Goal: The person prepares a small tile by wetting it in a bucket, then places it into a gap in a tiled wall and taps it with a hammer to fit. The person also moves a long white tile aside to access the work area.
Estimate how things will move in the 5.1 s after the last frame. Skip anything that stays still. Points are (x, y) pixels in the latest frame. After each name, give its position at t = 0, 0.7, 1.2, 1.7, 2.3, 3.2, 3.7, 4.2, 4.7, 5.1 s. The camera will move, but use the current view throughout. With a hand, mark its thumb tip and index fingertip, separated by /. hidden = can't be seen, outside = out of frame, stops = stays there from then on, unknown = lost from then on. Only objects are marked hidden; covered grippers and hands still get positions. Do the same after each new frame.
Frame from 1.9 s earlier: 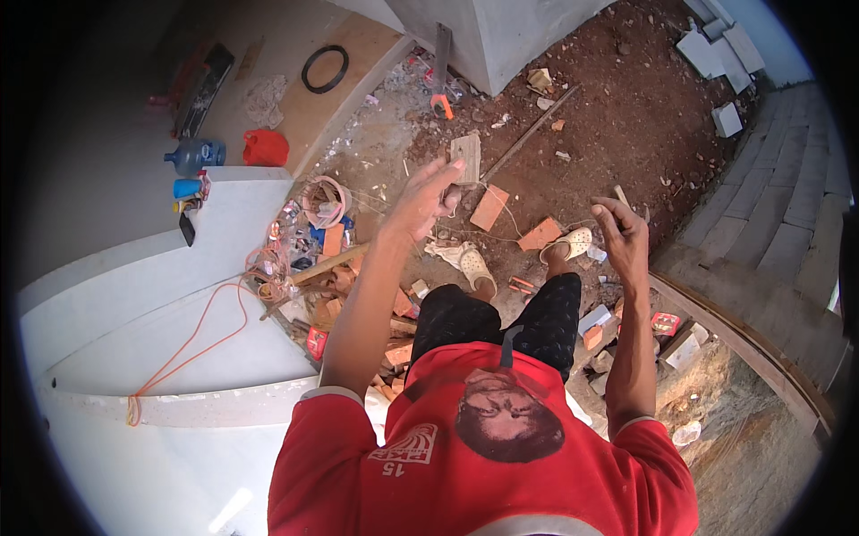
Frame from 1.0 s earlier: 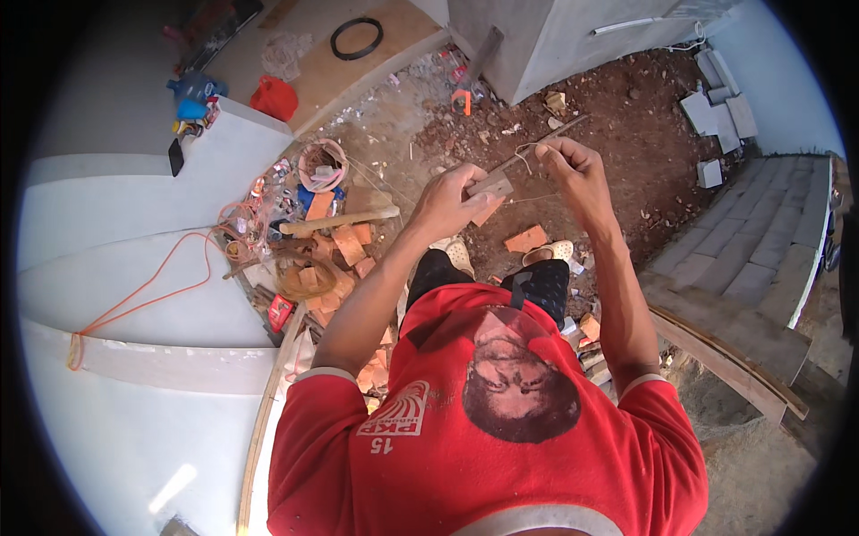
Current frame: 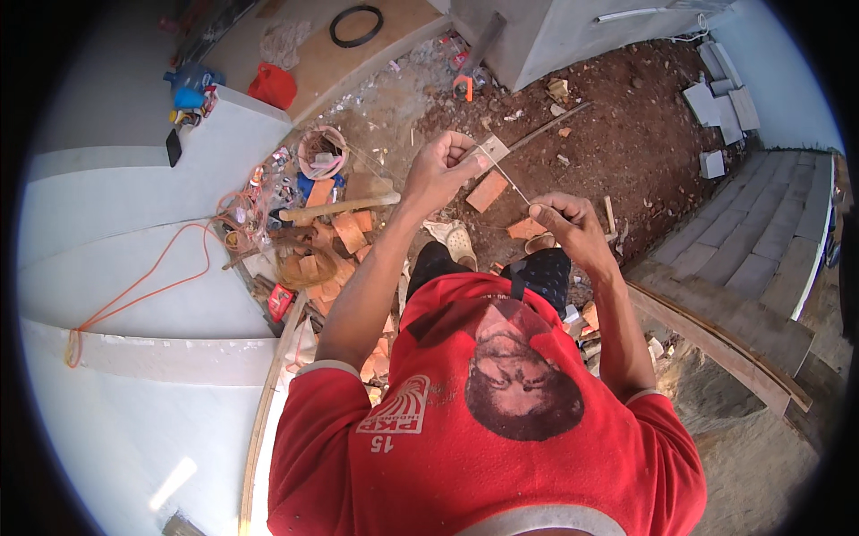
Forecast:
wooden block with white plumb line: (489, 153) (509, 191) (504, 229) (466, 169) (561, 178) (563, 163) (610, 201) (663, 202) (668, 222) (689, 258)
left hand: (485, 159)/(476, 149) (500, 199)/(499, 182) (496, 230)/(490, 207) (467, 182)/(463, 173) (560, 178)/(547, 176) (574, 178)/(560, 172) (644, 227)/(628, 229) (682, 224)/(671, 233) (674, 235)/(666, 242) (697, 269)/(686, 278)
right hand: (535, 210)/(528, 213) (513, 180)/(508, 187) (512, 191)/(514, 194) (499, 224)/(498, 225) (577, 147)/(573, 154) (610, 160)/(606, 160) (630, 194)/(626, 193) (631, 212)/(621, 210) (668, 209)/(653, 205) (660, 242)/(644, 239)

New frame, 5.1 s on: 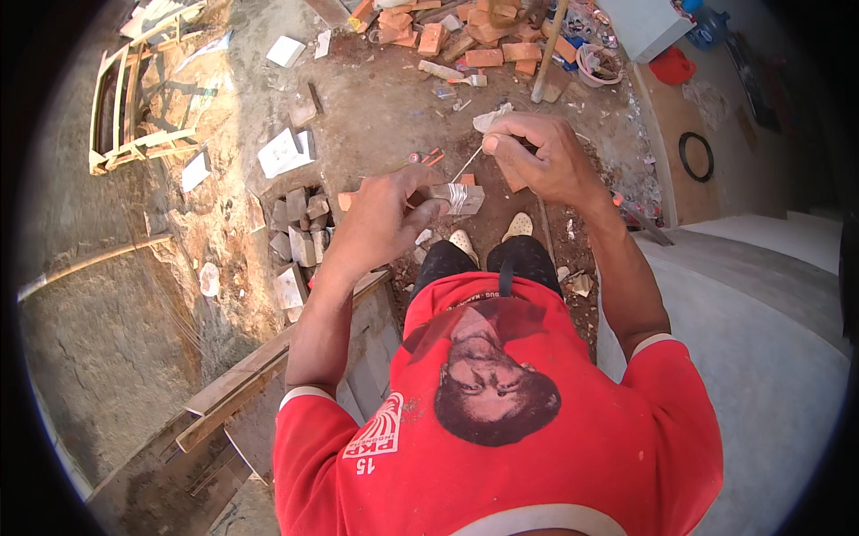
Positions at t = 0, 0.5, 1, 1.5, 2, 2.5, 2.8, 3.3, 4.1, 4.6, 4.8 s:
wooden block with white plumb line: (458, 198) (458, 220) (412, 169) (440, 232) (452, 171) (461, 114) (467, 76) (477, 12) (661, 12) (731, 64) (710, 78)
left hand: (442, 207)/(435, 192) (435, 216)/(433, 206) (387, 179)/(391, 175) (422, 223)/(414, 220) (426, 173)/(434, 164) outside outside (422, 1)/(434, 11) (663, 20)/(647, 21) (732, 47)/(730, 53) (717, 70)/(713, 65)
right hand: (498, 142)/(498, 144) (455, 159)/(455, 153) (446, 217)/(449, 216) (447, 187)/(454, 184) (458, 81)/(463, 77) outside (449, 13)/(446, 24) (479, 72)/(464, 78) (673, 71)/(656, 67) (715, 89)/(705, 96) (733, 78)/(727, 87)

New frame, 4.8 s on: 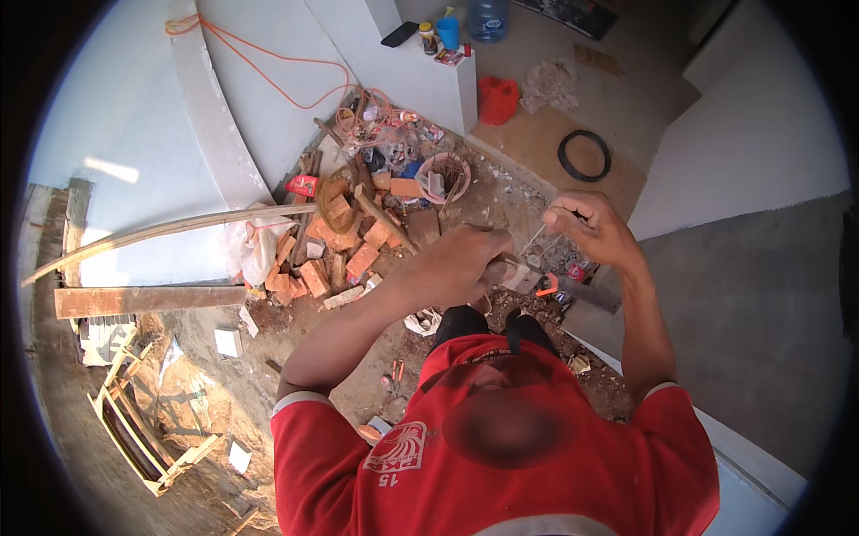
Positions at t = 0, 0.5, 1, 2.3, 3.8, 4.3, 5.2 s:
wooden block with white plumb line: (517, 275) (489, 200) (484, 183) (509, 123) (616, 207) hidden hidden
left hand: (517, 261)/(511, 239) (482, 191)/(474, 179) (479, 177)/(470, 169) (519, 142)/(514, 136) (448, 302)/(447, 306) (449, 285)/(451, 287) (423, 292)/(430, 293)
right hand: (546, 219)/(548, 224) (497, 136)/(497, 142) (505, 140)/(508, 144) (525, 141)/(527, 147) (617, 220)/(620, 213) (431, 281)/(423, 280) (376, 255)/(377, 254)

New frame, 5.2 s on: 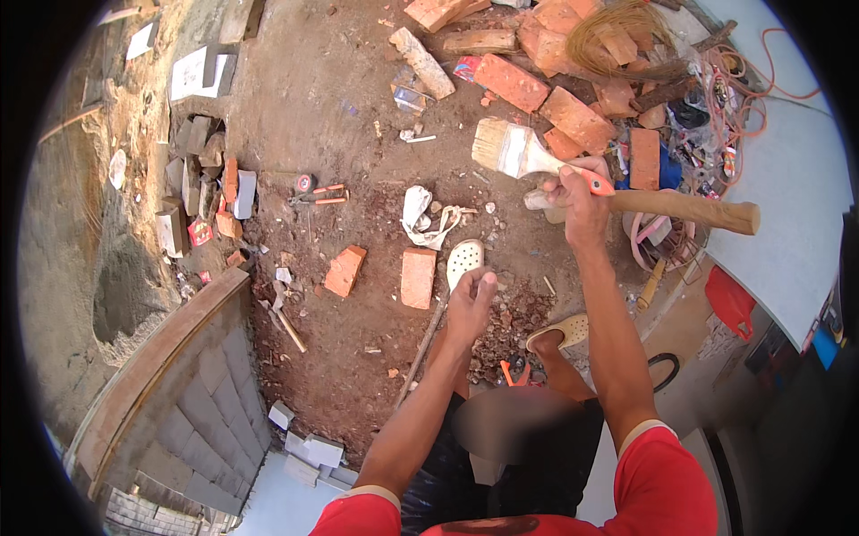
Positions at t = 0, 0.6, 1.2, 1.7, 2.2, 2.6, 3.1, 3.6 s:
paintbrush with white and orange handle: (530, 154) hidden (778, 249) (678, 183) (668, 252) (660, 245) hidden hidden
left hand: (496, 275)/(491, 272) (443, 256)/(453, 224) (338, 340)/(341, 338) (451, 415)/(441, 406) (469, 416)/(460, 409) (464, 424)/(457, 417) (401, 409)/(402, 399) (291, 370)/(304, 366)

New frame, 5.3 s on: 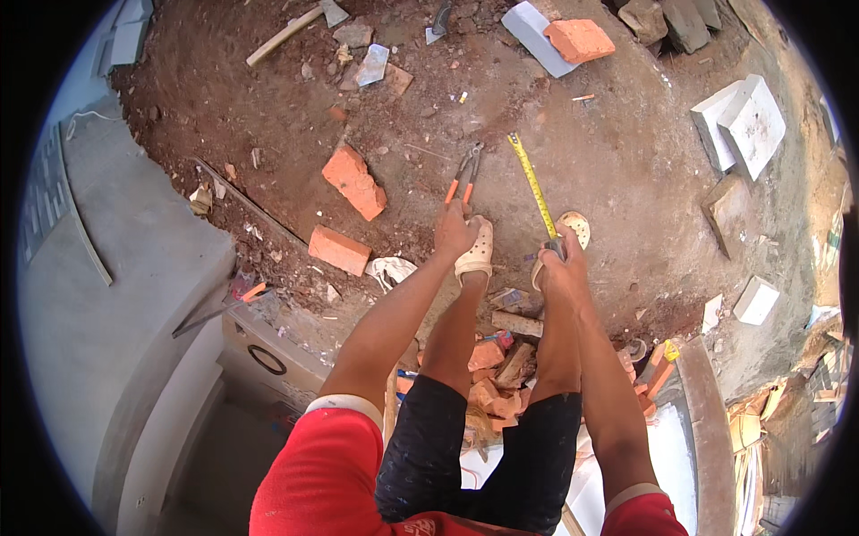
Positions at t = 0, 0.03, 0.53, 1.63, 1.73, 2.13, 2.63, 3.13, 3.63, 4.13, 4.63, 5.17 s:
orange-handled pincers: (464, 176) (466, 175) (478, 181) (403, 391) (397, 396) (397, 387) (378, 408) (385, 397) (390, 387) (369, 409) hidden hidden
tape measure with yellow blade: (553, 248) (560, 245) (596, 271) hidden hidden hidden hidden hidden (391, 390) (396, 412) (372, 393) hidden
claw hammer with black grip: (442, 19) (442, 19) (442, 19) (442, 19) (442, 19) (460, 24) outside (337, 377) (343, 434) (369, 435) (374, 428) hidden
left hand: (486, 223)/(471, 216) (478, 216)/(458, 204) (488, 207)/(464, 197) (419, 400)/(422, 402) (415, 406)/(416, 407) (410, 393)/(412, 394) (379, 404)/(381, 405) (384, 398)/(386, 398) (384, 395)/(393, 388) (379, 411)/(380, 414) (376, 414)/(379, 412) (392, 407)/(396, 404)
right hand: (536, 250)/(553, 223) (543, 246)/(559, 222) (582, 270)/(599, 246) (460, 15)/(472, 17) (490, 5)/(510, 14) outside/(480, 1) outside (358, 340)/(369, 340) (363, 411)/(368, 411) (370, 432)/(378, 425) (362, 414)/(352, 394) (445, 278)/(454, 262)

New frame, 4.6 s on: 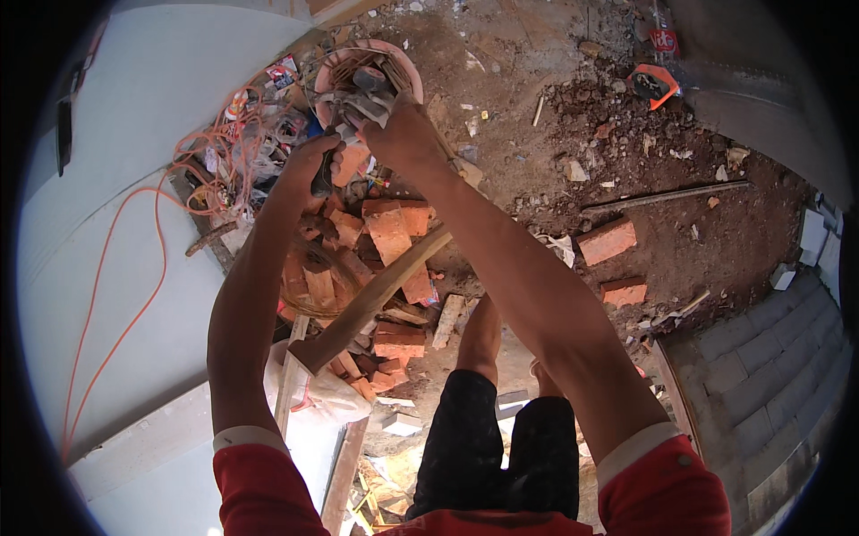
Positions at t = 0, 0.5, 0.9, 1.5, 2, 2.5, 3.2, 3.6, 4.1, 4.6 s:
left hand: (337, 135)/(340, 139) (326, 141)/(320, 137) (361, 152)/(367, 153) (631, 398)/(624, 378) (656, 359)/(650, 352) (621, 435)/(620, 430) (644, 470)/(644, 463) (681, 457)/(680, 453) (734, 424)/(734, 418) (802, 378)/(805, 365)
right hand: (366, 127)/(408, 101) (576, 379)/(576, 377) (549, 417)/(542, 412) (566, 435)/(562, 431) (492, 437)/(488, 433) (502, 461)/(501, 457) (556, 469)/(553, 465) (617, 464)/(616, 462) (713, 435)/(713, 431) (705, 429)/(703, 429)

